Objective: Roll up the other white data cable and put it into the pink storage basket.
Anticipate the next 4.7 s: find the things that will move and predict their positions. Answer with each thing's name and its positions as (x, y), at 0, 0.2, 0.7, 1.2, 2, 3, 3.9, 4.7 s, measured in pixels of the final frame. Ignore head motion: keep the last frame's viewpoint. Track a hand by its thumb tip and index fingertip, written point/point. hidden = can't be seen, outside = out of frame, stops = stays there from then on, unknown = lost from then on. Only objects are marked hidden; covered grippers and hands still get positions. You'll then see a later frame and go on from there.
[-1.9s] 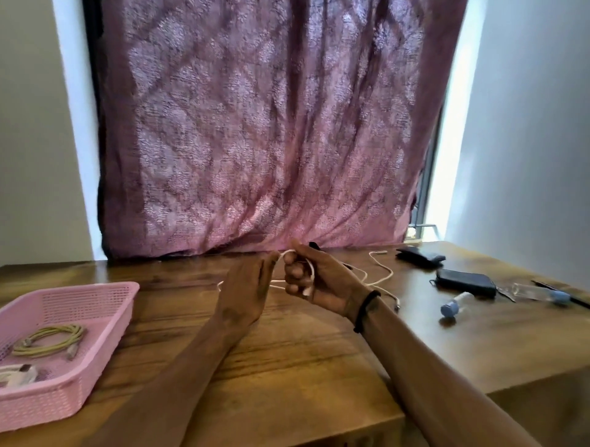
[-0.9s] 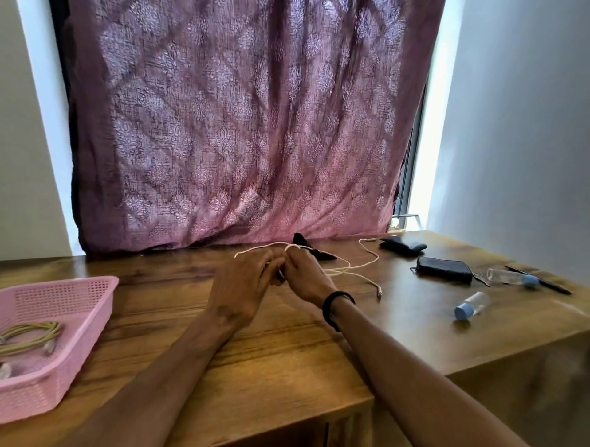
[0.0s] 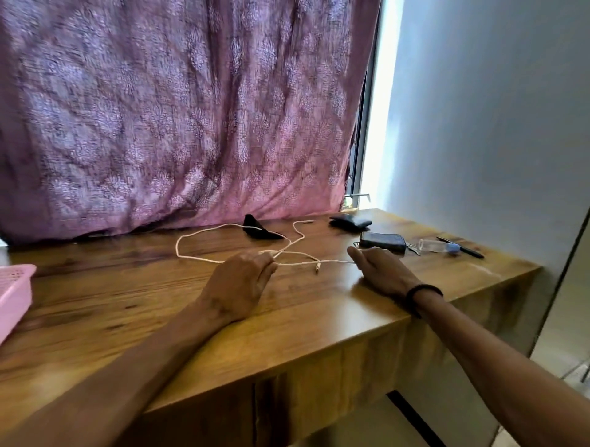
white data cable: (309, 263) (302, 255) (282, 260) (240, 220) (192, 225) (180, 233) (195, 235) (217, 233)
left hand: (277, 266)/(271, 271) (291, 260)/(284, 262) (270, 230)/(270, 232) (221, 246)/(213, 260) (173, 223)/(184, 245) (172, 210)/(164, 221) (185, 226)/(183, 225) (214, 245)/(213, 241)
right hand: (349, 247)/(369, 272) (333, 245)/(339, 266) (276, 265)/(271, 280) (242, 200)/(224, 207) (181, 205)/(176, 214) (187, 223)/(201, 237) (191, 220)/(206, 251) (219, 221)/(205, 230)

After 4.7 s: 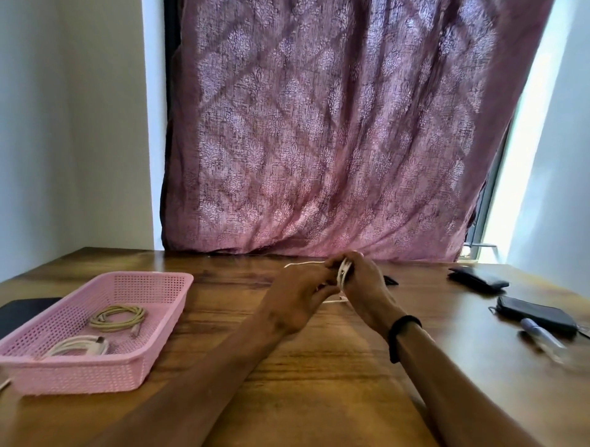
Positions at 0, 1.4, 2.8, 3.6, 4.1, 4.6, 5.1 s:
white data cable: (344, 274) (335, 302) (291, 269) (299, 271) (294, 279) (297, 275) (325, 271)
left hand: (342, 286)/(341, 282) (340, 276)/(325, 282) (290, 239)/(298, 256) (292, 242)/(296, 249) (290, 248)/(292, 266) (301, 249)/(308, 266) (316, 253)/(326, 257)
right hand: (343, 260)/(331, 268) (337, 267)/(314, 284) (294, 276)/(300, 274) (309, 272)/(309, 266) (299, 272)/(303, 265) (299, 283)/(298, 278) (323, 263)/(337, 263)

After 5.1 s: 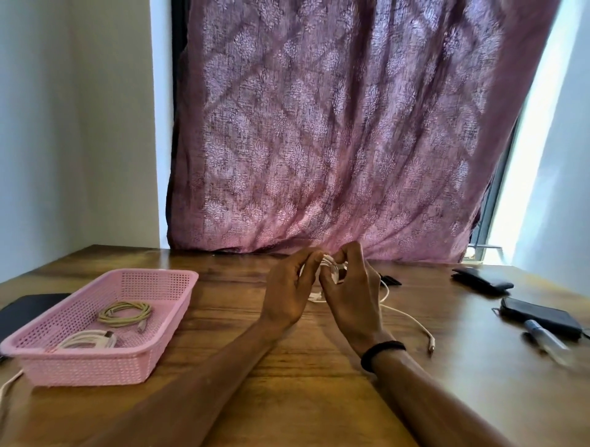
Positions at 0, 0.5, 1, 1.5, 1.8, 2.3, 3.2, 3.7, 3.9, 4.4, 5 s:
white data cable: (327, 270) (326, 271) (319, 273) (324, 282) (323, 283) (311, 270) (125, 289) (143, 308) (144, 299) stops
white data cable: (383, 300) (383, 300) (383, 300) (383, 300) (383, 300) (383, 300) (383, 300) (383, 300) (383, 300) (383, 300) (313, 279)
left hand: (319, 253)/(328, 256) (317, 264)/(325, 277) (312, 264)/(320, 268) (316, 267)/(327, 261) (311, 272)/(316, 258) (302, 254)/(308, 247) (123, 272)/(126, 266) (132, 286)/(150, 274) (139, 270)/(157, 264) (314, 294)/(318, 290) (299, 277)/(308, 266)
right hand: (326, 263)/(339, 262) (329, 264)/(341, 268) (321, 271)/(330, 268) (326, 280)/(324, 272) (342, 269)/(336, 259) (326, 266)/(336, 253) (147, 287)/(158, 281) (166, 291)/(170, 283) (172, 277)/(182, 282) (345, 302)/(343, 290) (311, 282)/(310, 284)

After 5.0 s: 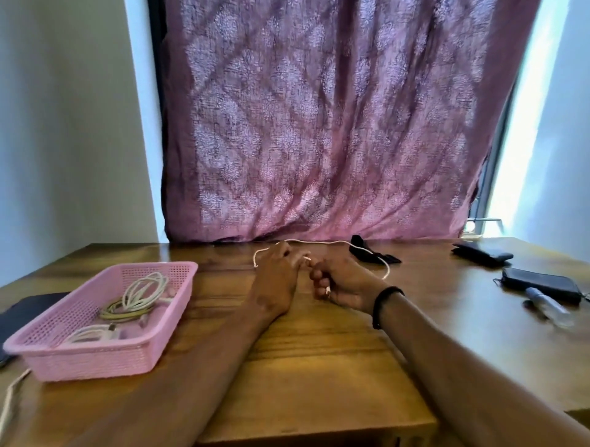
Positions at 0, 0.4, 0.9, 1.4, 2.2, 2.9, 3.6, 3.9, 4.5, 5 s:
white data cable: (312, 261) (292, 246) (309, 254) (317, 243) (296, 255) (351, 223) (312, 241) (343, 233) (298, 271) (312, 246)
left hand: (298, 260)/(306, 249) (312, 251)/(314, 256) (305, 233)/(291, 251) (304, 241)/(303, 263) (279, 224)/(280, 260) (319, 247)/(311, 263) (298, 239)/(304, 257) (328, 267)/(320, 285) (302, 228)/(286, 247) (298, 244)/(300, 256)
right hand: (310, 264)/(310, 267) (324, 219)/(322, 228) (306, 236)/(306, 260) (317, 218)/(312, 220) (306, 242)/(303, 258) (342, 221)/(334, 231) (334, 220)/(313, 228) (357, 215)/(342, 215) (298, 268)/(288, 282) (322, 232)/(321, 240)

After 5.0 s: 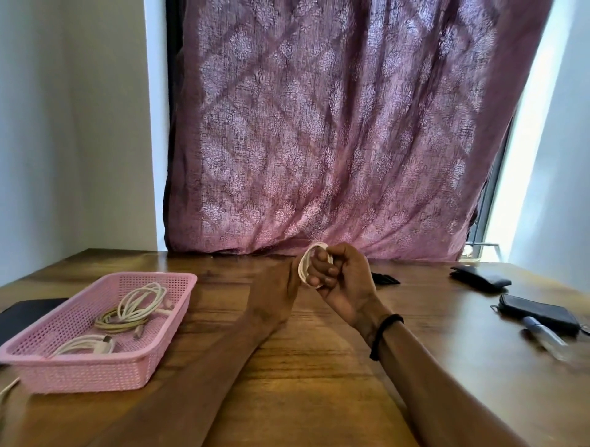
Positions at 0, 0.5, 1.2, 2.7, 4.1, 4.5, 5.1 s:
white data cable: (313, 264) (331, 257) (327, 273) (292, 246) (311, 266) (293, 277) (287, 271)
left hand: (300, 261)/(301, 273) (327, 280)/(327, 276) (330, 271)/(328, 267) (284, 246)/(290, 251) (308, 261)/(319, 267) (284, 249)/(300, 274) (278, 241)/(295, 266)
right hand: (324, 250)/(323, 259) (327, 246)/(316, 259) (332, 263)/(334, 271) (278, 297)/(272, 290) (323, 262)/(324, 259) (301, 274)/(299, 269) (289, 281)/(284, 275)

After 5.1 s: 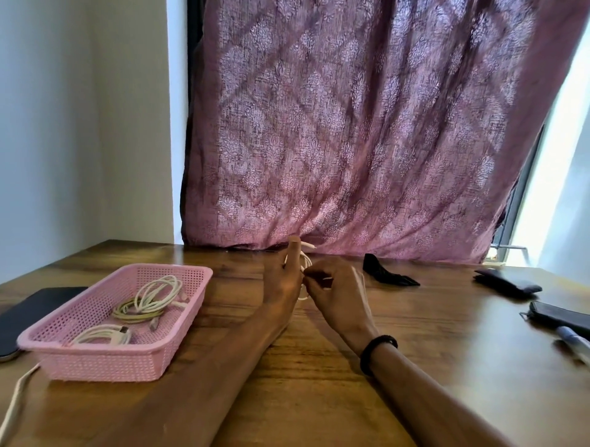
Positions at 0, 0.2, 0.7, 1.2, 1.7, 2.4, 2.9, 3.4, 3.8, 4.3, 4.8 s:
white data cable: (304, 268) (318, 265) (320, 275) (305, 267) (281, 270) (308, 273) (295, 271) (295, 279) (302, 281) (353, 307) (376, 315)
left hand: (295, 237)/(312, 264) (313, 237)/(330, 259) (323, 242)/(335, 264) (291, 240)/(301, 253) (268, 246)/(279, 268) (301, 241)/(315, 271) (284, 245)/(299, 268) (277, 251)/(290, 273) (285, 243)/(300, 275) (356, 250)/(353, 304) (377, 253)/(372, 289)
right hand: (306, 278)/(301, 273) (313, 262)/(331, 258) (316, 269)/(322, 265) (326, 267)/(326, 258) (286, 288)/(288, 281) (303, 275)/(316, 260) (303, 268)/(303, 261) (303, 267)/(322, 260) (296, 282)/(313, 267) (355, 303)/(355, 315) (379, 322)/(399, 292)

